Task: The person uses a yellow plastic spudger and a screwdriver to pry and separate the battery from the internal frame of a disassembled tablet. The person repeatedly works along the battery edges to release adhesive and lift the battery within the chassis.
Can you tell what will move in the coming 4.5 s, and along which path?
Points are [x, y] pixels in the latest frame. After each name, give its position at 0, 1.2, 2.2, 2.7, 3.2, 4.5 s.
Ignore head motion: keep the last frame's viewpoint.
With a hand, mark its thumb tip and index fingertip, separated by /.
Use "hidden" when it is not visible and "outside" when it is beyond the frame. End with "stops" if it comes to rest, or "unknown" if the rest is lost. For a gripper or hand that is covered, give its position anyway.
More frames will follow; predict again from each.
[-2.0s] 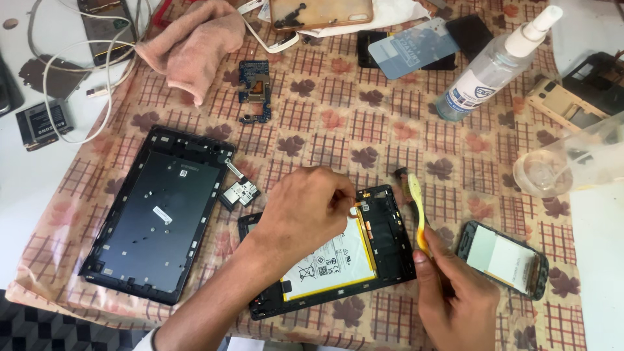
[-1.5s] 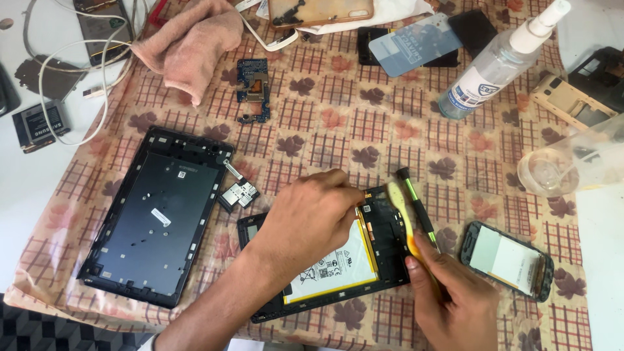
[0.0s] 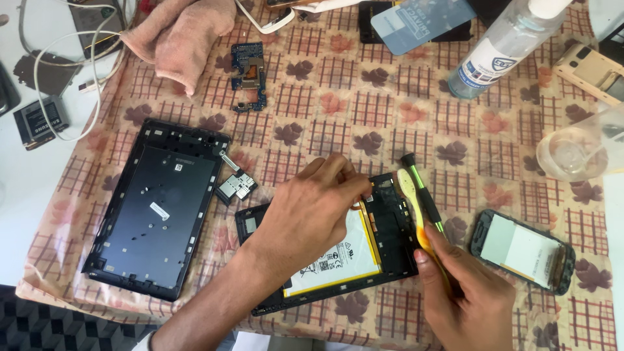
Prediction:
open tablet chassis with battery: [330, 245] [330, 245] [325, 243] [333, 212] [334, 215] [334, 195]
yellow toothbrush: [421, 230] [426, 228] [455, 276] [548, 290] [399, 296] [372, 293]
left hand: [337, 200]/[358, 193] [333, 205]/[358, 192] [340, 298]/[317, 212] [333, 254]/[313, 204] [325, 252]/[328, 224] [249, 256]/[257, 205]
right hand: [422, 254]/[433, 223] [427, 254]/[438, 222] [473, 282]/[456, 277] [549, 298]/[530, 284] [426, 292]/[403, 292] [423, 310]/[403, 283]

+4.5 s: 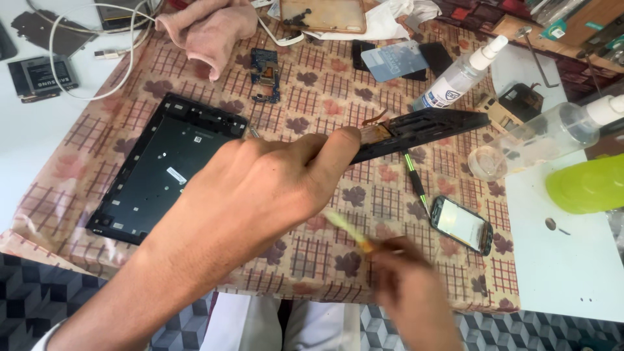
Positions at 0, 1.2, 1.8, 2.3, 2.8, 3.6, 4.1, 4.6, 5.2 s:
open tablet chassis with battery: [366, 144] [339, 190] [333, 194] [340, 183] [348, 180] [347, 158] [386, 163] [321, 217] [317, 207]
yellow toothbrush: [365, 244] [435, 239] [411, 211] [411, 211] [411, 211] [411, 211] [442, 225] [425, 189] [434, 239]
left hand: [301, 180]/[331, 130] [346, 201]/[359, 182] [333, 206]/[358, 192] [366, 216]/[358, 174] [362, 212]/[365, 173] [315, 184]/[353, 151] [302, 197]/[363, 155] [335, 251]/[350, 224] [350, 258]/[343, 218]
right hand: [395, 267]/[380, 246] [447, 261]/[450, 243] [332, 344]/[328, 336] [337, 324]/[332, 313] outside [382, 305]/[383, 295] [439, 258]/[442, 252] [432, 228]/[438, 208] [441, 272]/[443, 249]

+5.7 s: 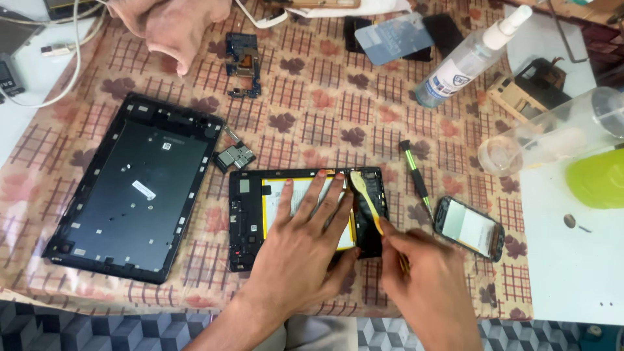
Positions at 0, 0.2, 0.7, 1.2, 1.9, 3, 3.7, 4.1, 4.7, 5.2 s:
yellow toothbrush: [378, 222] [371, 258] [374, 271] [380, 264] [291, 263] [343, 264] [367, 265] [390, 262] [375, 254] [311, 260]
left hand: [354, 254]/[345, 196] [352, 253]/[342, 194] [336, 246]/[338, 198] [227, 224]/[281, 181] [99, 333]/[209, 207] [167, 294]/[230, 197] [186, 275]/[246, 200] [183, 273]/[242, 197] [203, 269]/[250, 195] [190, 286]/[244, 199]
right hand: [394, 257]/[382, 232] [385, 283]/[373, 252] [399, 309]/[395, 288] [414, 284]/[403, 266] [348, 273]/[333, 261] [384, 274]/[370, 259] [403, 277]/[385, 263] [423, 276]/[412, 263] [409, 261]/[397, 245] [355, 263]/[345, 251]

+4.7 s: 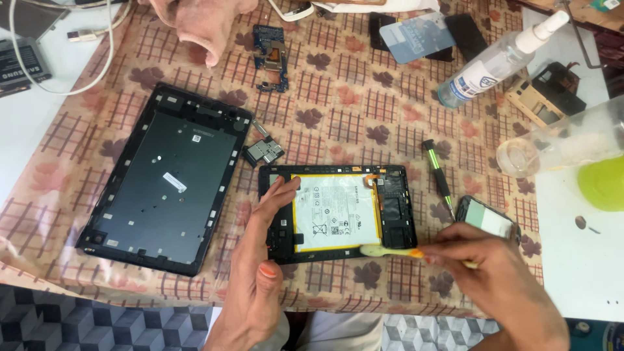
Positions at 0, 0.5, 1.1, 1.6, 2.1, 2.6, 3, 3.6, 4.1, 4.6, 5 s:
yellow toothbrush: [414, 253] [356, 252] [350, 257] [433, 259] [396, 261] [365, 262] [389, 260] [347, 254] [430, 259] [360, 263] [440, 254]
left hand: [264, 268]/[287, 192] [257, 286]/[285, 196] [255, 295]/[286, 197] [268, 283]/[290, 193] [255, 281]/[289, 196] [279, 256]/[297, 197] [268, 261]/[296, 195] [284, 244]/[276, 186] [320, 252]/[298, 193] [307, 243]/[300, 194] [290, 245]/[299, 193]
right hand: [436, 259]/[423, 243] [383, 260]/[372, 248] [386, 265]/[370, 254] [449, 266]/[439, 252] [418, 276]/[404, 259] [388, 277]/[382, 261] [414, 269]/[407, 251] [386, 275]/[361, 254] [458, 273]/[441, 252] [394, 275]/[374, 258] [474, 269]/[457, 248]

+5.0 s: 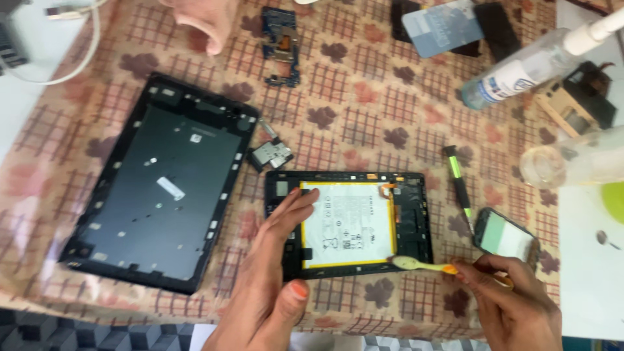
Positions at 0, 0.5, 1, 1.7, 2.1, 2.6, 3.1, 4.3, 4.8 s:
yellow toothbrush: [447, 268] [446, 273] [437, 269] [412, 272] [369, 271] [372, 265] [377, 274] [373, 273] [362, 288]
left hand: [302, 286]/[306, 209] [301, 282]/[301, 206] [304, 280]/[305, 207] [292, 302]/[308, 209] [273, 325]/[307, 209] [265, 329]/[299, 211] [272, 328]/[303, 213] [263, 347]/[302, 212] [311, 285]/[307, 220]
right hand: [481, 286]/[466, 264] [474, 290]/[458, 265] [476, 290]/[453, 267] [429, 283]/[415, 272] [410, 285]/[386, 277] [409, 294]/[374, 281] [396, 290]/[371, 279] [404, 287]/[386, 275] [391, 296]/[369, 285]

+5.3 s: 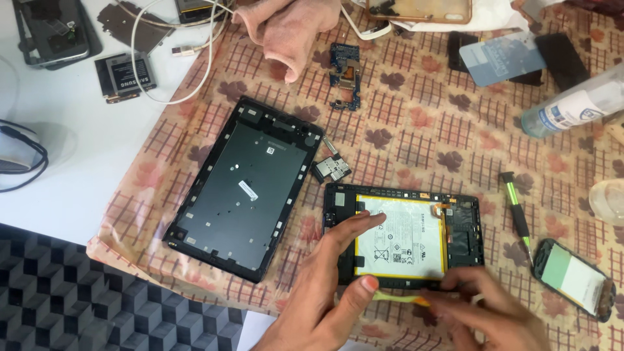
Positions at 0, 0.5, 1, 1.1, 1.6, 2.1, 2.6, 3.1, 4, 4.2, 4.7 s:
yellow toothbrush: [418, 300] [421, 293] [422, 294] [432, 295] [449, 279] [533, 269] [552, 236] [517, 223] stops
green and black screwdriver: [518, 215] [518, 215] [518, 215] [518, 215] [518, 215] [518, 215] [518, 215] [562, 227] [521, 277] [521, 277] [520, 282]
left hand: [373, 273]/[373, 221] [386, 245]/[378, 200] [380, 249]/[374, 210] [387, 254]/[361, 217] [409, 279]/[390, 245] [385, 254]/[387, 240] [387, 256]/[390, 243] [386, 254]/[387, 243] [386, 259]/[385, 248] [385, 256]/[384, 247] [389, 269]/[387, 261]
right hand: [437, 317]/[418, 308] [431, 303]/[428, 283] [436, 300]/[438, 287] [443, 301]/[443, 289] [451, 283]/[470, 265] [568, 300]/[516, 276] [557, 260]/[561, 235] [544, 241]/[573, 199] [526, 280]/[520, 262] [539, 277]/[522, 261] [526, 287]/[529, 262]

